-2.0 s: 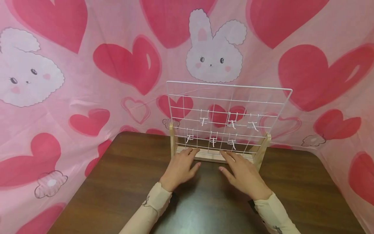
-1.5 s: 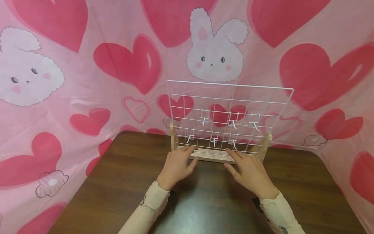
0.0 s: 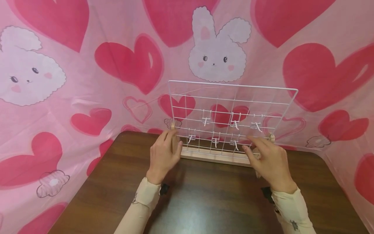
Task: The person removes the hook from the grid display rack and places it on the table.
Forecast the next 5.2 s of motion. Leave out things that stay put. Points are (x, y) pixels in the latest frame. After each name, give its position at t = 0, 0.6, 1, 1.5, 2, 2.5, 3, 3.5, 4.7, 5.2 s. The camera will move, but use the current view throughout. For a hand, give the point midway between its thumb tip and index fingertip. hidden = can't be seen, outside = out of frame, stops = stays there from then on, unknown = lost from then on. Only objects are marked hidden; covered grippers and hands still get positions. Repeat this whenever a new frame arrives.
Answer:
left hand: (179, 137) (174, 133) (173, 132) (172, 129) stops
right hand: (247, 143) (252, 138) (258, 135) (261, 133) (258, 129) (257, 130) (257, 129) (260, 129) (264, 127) (262, 131)

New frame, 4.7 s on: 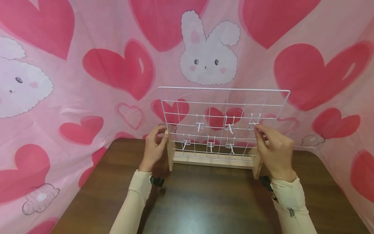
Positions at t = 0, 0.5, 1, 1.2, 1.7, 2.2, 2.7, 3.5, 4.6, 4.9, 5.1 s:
white wire hook: (254, 122) (253, 128) (250, 134) (248, 137) (249, 141) (249, 146) (247, 150) (242, 156) (237, 167) (237, 170) (237, 171)
right hand: (258, 129) (256, 133) (255, 140) (254, 143) (254, 147) (253, 151) (251, 157) (247, 163) (242, 172) stops

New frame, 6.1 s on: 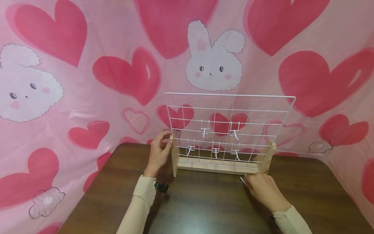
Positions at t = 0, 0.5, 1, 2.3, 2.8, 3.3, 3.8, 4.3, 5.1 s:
right hand: (249, 186) (246, 188) (246, 189) (245, 189) (244, 183) (242, 179) (241, 174) (243, 172) (246, 167)

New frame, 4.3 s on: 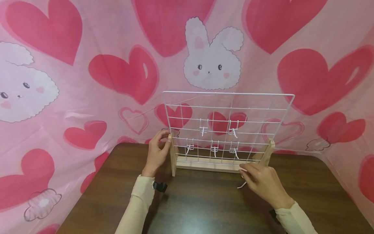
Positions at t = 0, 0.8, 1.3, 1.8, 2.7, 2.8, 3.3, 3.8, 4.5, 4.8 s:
right hand: (242, 171) (246, 165) (245, 162) (244, 159) (241, 151) (241, 150) (241, 143) (239, 139) (235, 135) (235, 136)

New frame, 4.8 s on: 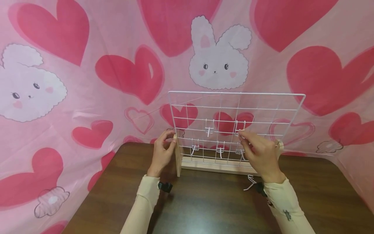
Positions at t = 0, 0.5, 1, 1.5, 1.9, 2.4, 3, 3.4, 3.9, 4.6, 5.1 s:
white wire hook: (240, 130) (240, 130) (241, 126) (242, 127) (237, 131) (234, 136) (233, 142) (232, 147) (231, 151) (230, 157) (232, 160)
right hand: (241, 137) (240, 136) (242, 133) (242, 135) (238, 139) (234, 145) (233, 150) (232, 155) (232, 159) (232, 166) (234, 169)

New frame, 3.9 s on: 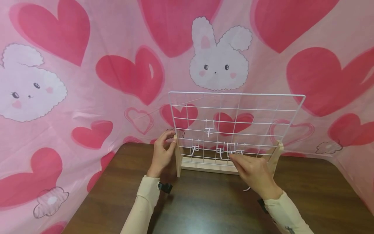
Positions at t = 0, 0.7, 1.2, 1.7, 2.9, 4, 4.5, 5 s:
white wire hook: (231, 151) (231, 158) (233, 160) (234, 164) (237, 171) (238, 177) (238, 178) (237, 180)
right hand: (232, 159) (232, 166) (235, 170) (236, 172) (240, 178) (245, 186) (241, 189) (239, 192)

